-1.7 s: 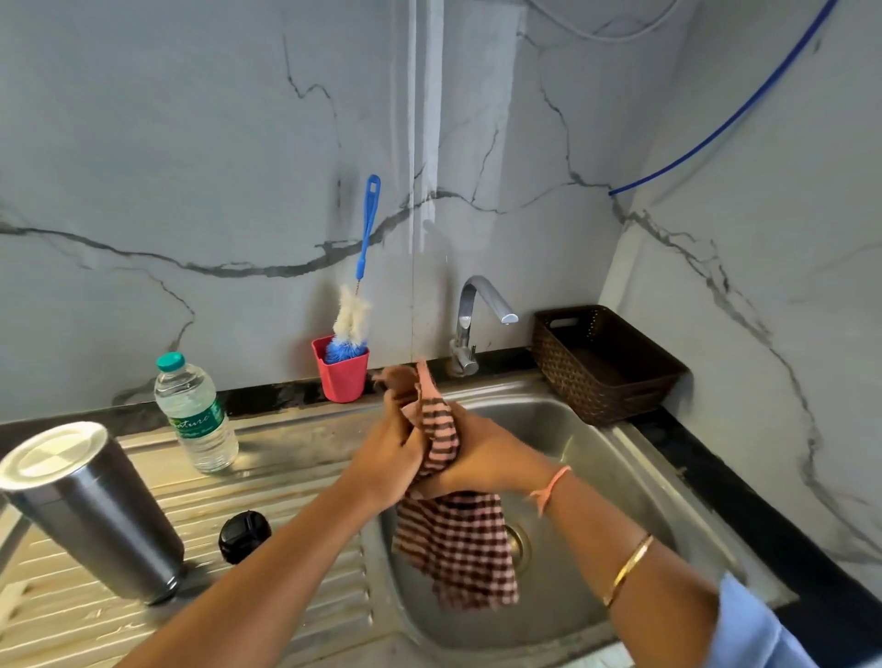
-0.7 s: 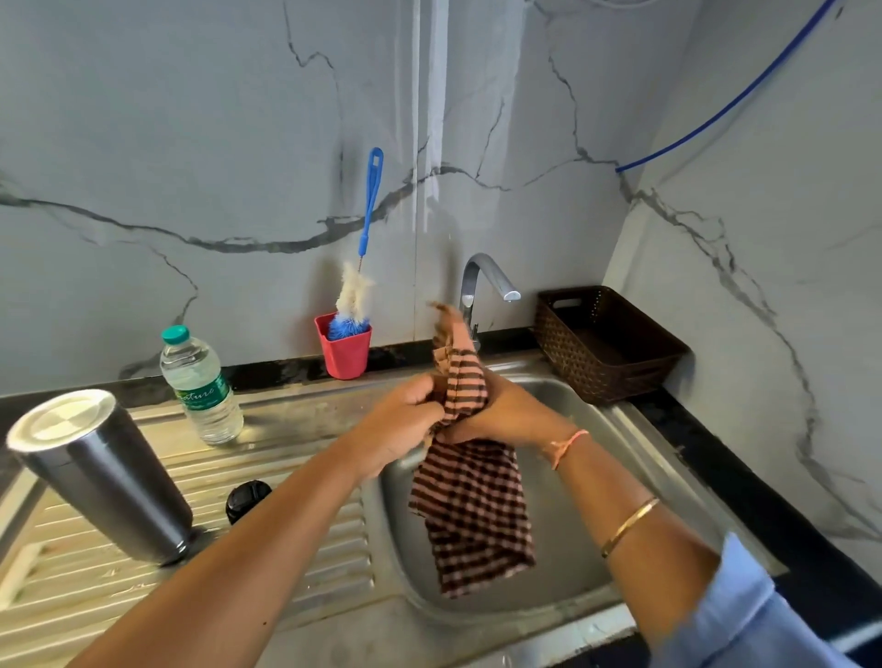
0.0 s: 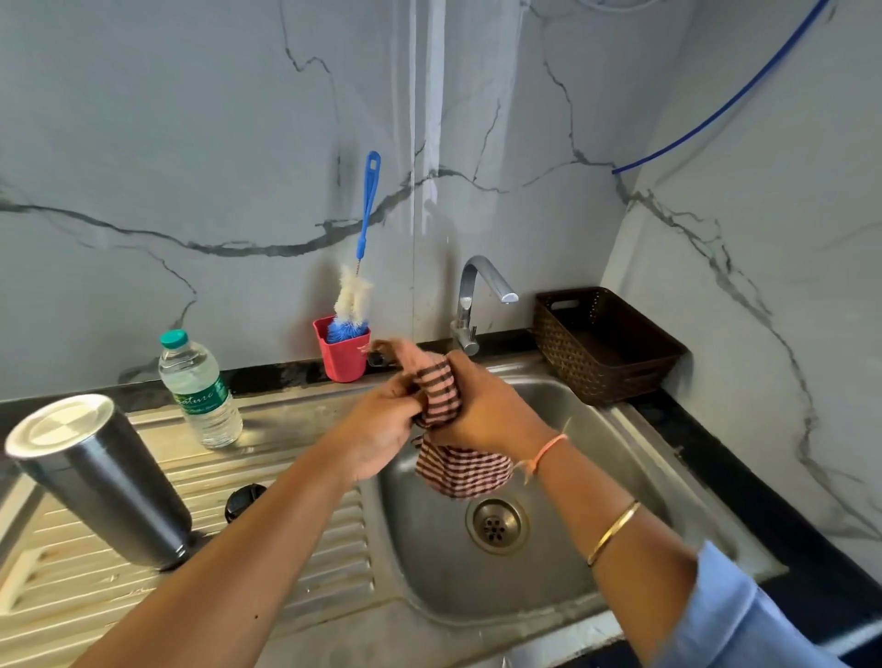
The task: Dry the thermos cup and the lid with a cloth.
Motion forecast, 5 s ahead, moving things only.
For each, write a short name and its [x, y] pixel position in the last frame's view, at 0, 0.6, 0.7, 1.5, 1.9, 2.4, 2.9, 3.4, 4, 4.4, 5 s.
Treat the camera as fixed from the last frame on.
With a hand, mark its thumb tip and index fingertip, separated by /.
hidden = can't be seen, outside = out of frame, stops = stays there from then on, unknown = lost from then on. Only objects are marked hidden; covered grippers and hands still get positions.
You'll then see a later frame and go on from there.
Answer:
red checkered cloth: [452, 448] [452, 458] [448, 460] [418, 433] [441, 426] [446, 431] [444, 437] [439, 424] [408, 436] [396, 476] [406, 458]
small steel thermos cup lid: hidden [427, 383] [430, 352] [424, 363] [427, 374] [420, 384] [414, 393] [381, 406] [373, 404] [394, 386] [399, 372]
left hand: [441, 393]/[452, 366] [435, 390]/[449, 362] [438, 373]/[449, 351] [430, 391]/[445, 380] [441, 403]/[460, 379] [436, 407]/[456, 392] [435, 401]/[423, 399] [383, 375]/[411, 410] [388, 369]/[416, 395] [416, 351]/[419, 374] [410, 336]/[422, 358]
right hand: [423, 431]/[431, 374] [419, 423]/[420, 369] [427, 375]/[425, 359] [422, 371]/[430, 359] [463, 339]/[432, 356] [458, 345]/[447, 353] [456, 390]/[458, 394] [463, 374]/[474, 333] [376, 434]/[383, 396] [392, 418]/[396, 387] [398, 399]/[387, 378]

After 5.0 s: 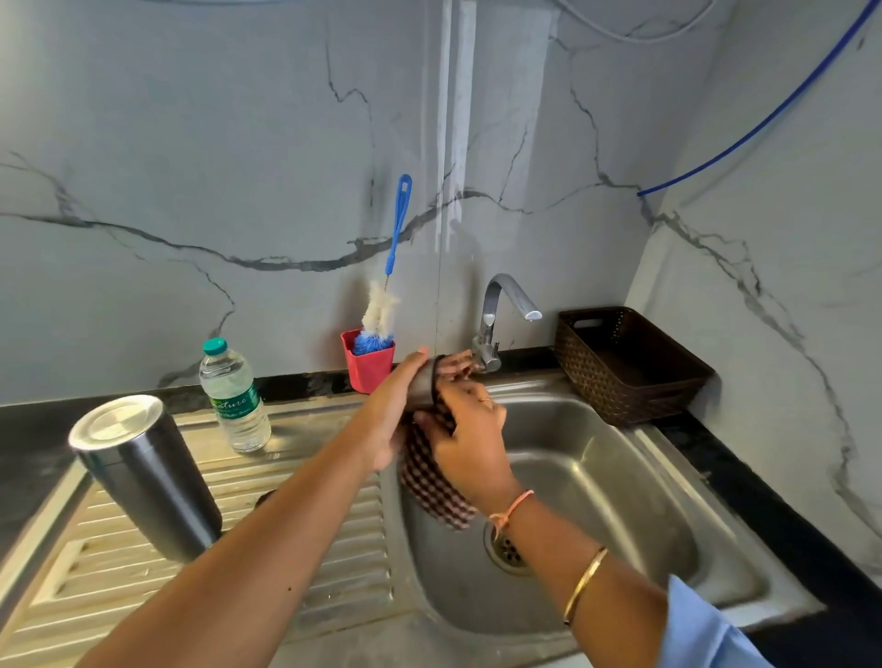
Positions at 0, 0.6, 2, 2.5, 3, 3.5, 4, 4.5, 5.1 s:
red checkered cloth: [430, 468] [421, 487] [426, 463] [454, 527] [463, 495] [456, 484] [457, 489] [461, 473] [461, 449]
small steel thermos cup lid: [425, 384] [424, 381] [401, 416] [390, 479] [357, 484] [356, 499] [355, 503] [336, 500] [336, 500]
left hand: [437, 350]/[448, 372] [431, 345]/[438, 357] [420, 374]/[425, 394] [399, 426]/[395, 450] [378, 498]/[357, 459] [360, 508]/[360, 474] [373, 519]/[362, 465] [424, 429]/[419, 457] [454, 398]/[444, 396]
right hand: [423, 411]/[414, 390] [414, 405]/[415, 366] [421, 470]/[413, 411] [421, 482]/[410, 463] [466, 452]/[469, 445] [466, 440]/[469, 432] [471, 447]/[471, 439] [487, 428]/[492, 423] [491, 403]/[484, 421]

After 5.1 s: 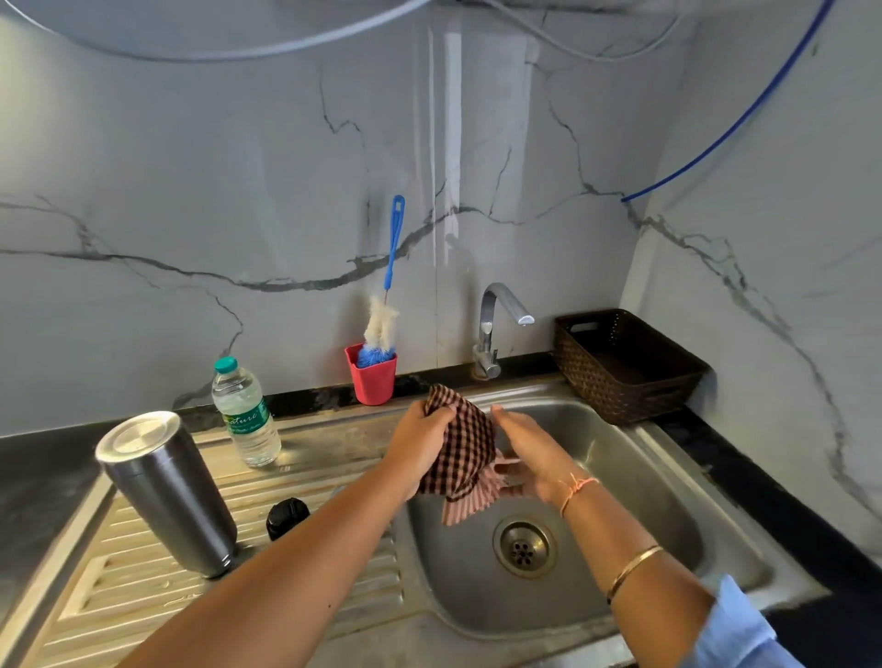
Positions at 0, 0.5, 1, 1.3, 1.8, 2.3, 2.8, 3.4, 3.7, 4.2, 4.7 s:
red checkered cloth: [462, 450] [495, 446] [550, 429] [543, 419] [525, 450] [513, 418] [494, 431] [518, 446] [559, 423] [629, 349] [609, 368]
left hand: [452, 402]/[444, 401] [471, 374]/[493, 398] [491, 406]/[513, 380] [501, 407]/[518, 373] [513, 402]/[520, 390] [519, 459]/[504, 415] [459, 410]/[475, 419] [503, 437]/[507, 413] [541, 408]/[536, 400] [602, 362]/[580, 358] [607, 374]/[598, 368]
right hand: [488, 405]/[483, 423] [472, 442]/[467, 401] [571, 364]/[557, 364] [558, 362]/[548, 362] [519, 442]/[496, 390] [549, 382]/[529, 353] [527, 450]/[503, 423] [534, 417]/[529, 431] [562, 416]/[569, 404] [646, 336]/[647, 333] [618, 368]/[614, 366]

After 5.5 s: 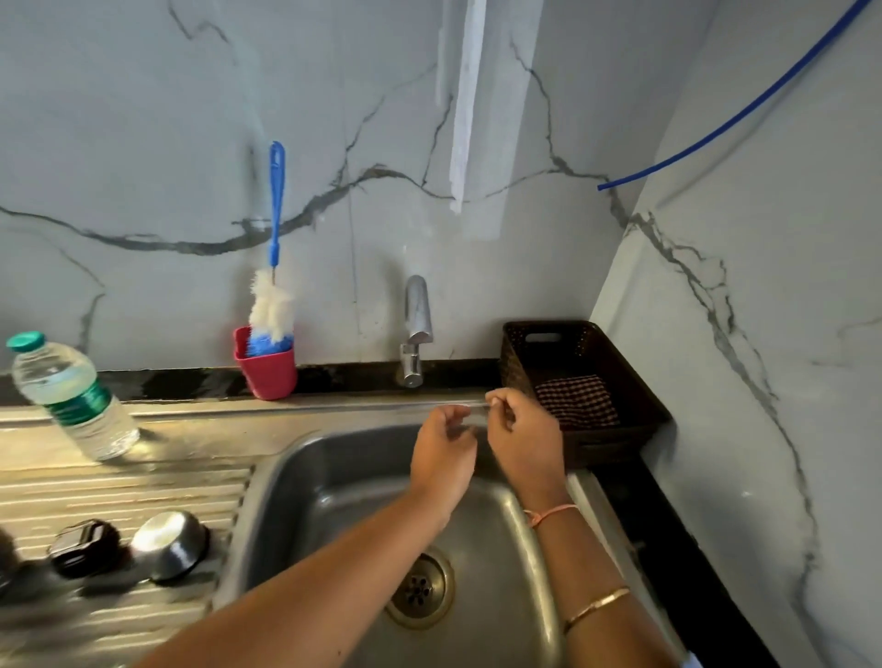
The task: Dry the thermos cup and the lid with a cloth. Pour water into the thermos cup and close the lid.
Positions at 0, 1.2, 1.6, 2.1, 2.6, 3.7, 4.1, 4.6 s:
steel thermos flask: [6, 558] [6, 558] outside outside outside outside outside outside
left hand: [469, 431]/[469, 405] outside outside outside outside outside outside outside
right hand: [497, 402]/[486, 396] outside outside outside outside outside outside outside

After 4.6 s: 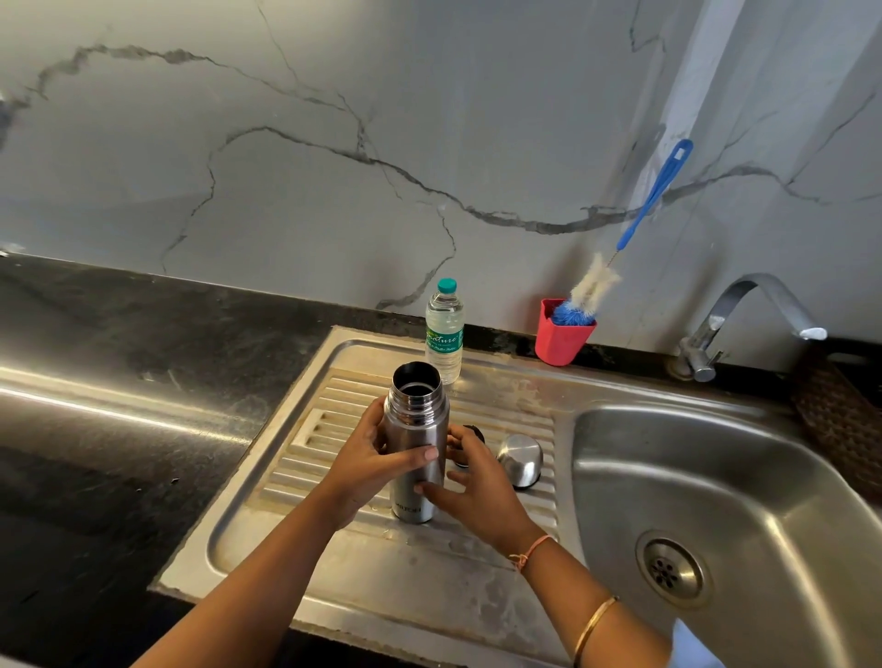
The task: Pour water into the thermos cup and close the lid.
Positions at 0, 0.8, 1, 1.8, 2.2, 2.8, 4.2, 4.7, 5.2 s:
clear plastic water bottle with green label: [444, 335] [444, 335] [444, 335] [405, 334] [297, 410] [447, 607] [532, 569] [456, 592] [326, 607]
teal bottle cap: [446, 285] [446, 285] [446, 285] [420, 301] [305, 344] [427, 494] [530, 465] [529, 487] [485, 581]
left hand: [441, 464]/[421, 399] [399, 358]/[374, 336] [432, 350]/[400, 318] [435, 344]/[409, 317] [334, 387]/[287, 363] [474, 554]/[411, 497] [535, 538]/[503, 470] [486, 558]/[448, 489] [416, 580]/[386, 509]
right hand: [417, 486]/[432, 425] [401, 477]/[434, 410] [414, 476]/[436, 424] [422, 480]/[443, 430] [413, 494]/[452, 421] [414, 477]/[452, 484] [503, 478]/[483, 453] [498, 503]/[520, 488] [458, 580]/[473, 569]

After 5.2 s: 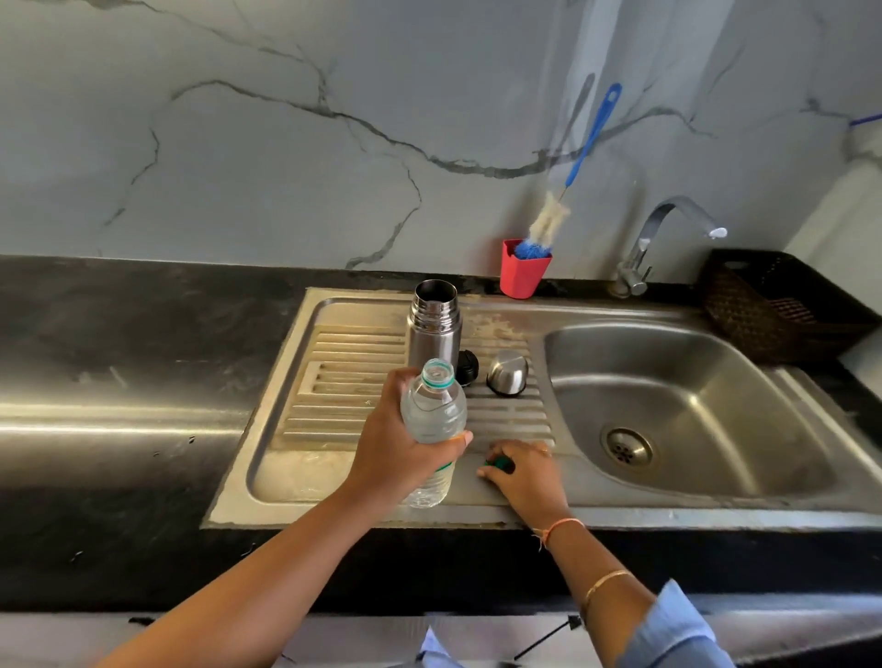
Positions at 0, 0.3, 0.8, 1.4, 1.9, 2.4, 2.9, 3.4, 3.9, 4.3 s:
steel thermos flask: [433, 337] [433, 337] [433, 337] [429, 359] stops
clear plastic water bottle with green label: [431, 435] [438, 423] [501, 371] [518, 322] [527, 306] [526, 307] [533, 306] [535, 303] stops
left hand: [466, 445]/[436, 391] [483, 423]/[439, 371] [531, 343]/[493, 308] [468, 333]/[429, 294] stops
right hand: [479, 468]/[488, 460] [466, 429]/[461, 382] [473, 381]/[499, 316] [493, 344]/[486, 270] [505, 330]/[490, 248] [505, 332]/[492, 249] [513, 333]/[496, 249] [512, 332]/[498, 247] [514, 326]/[498, 244] [517, 324]/[500, 242]

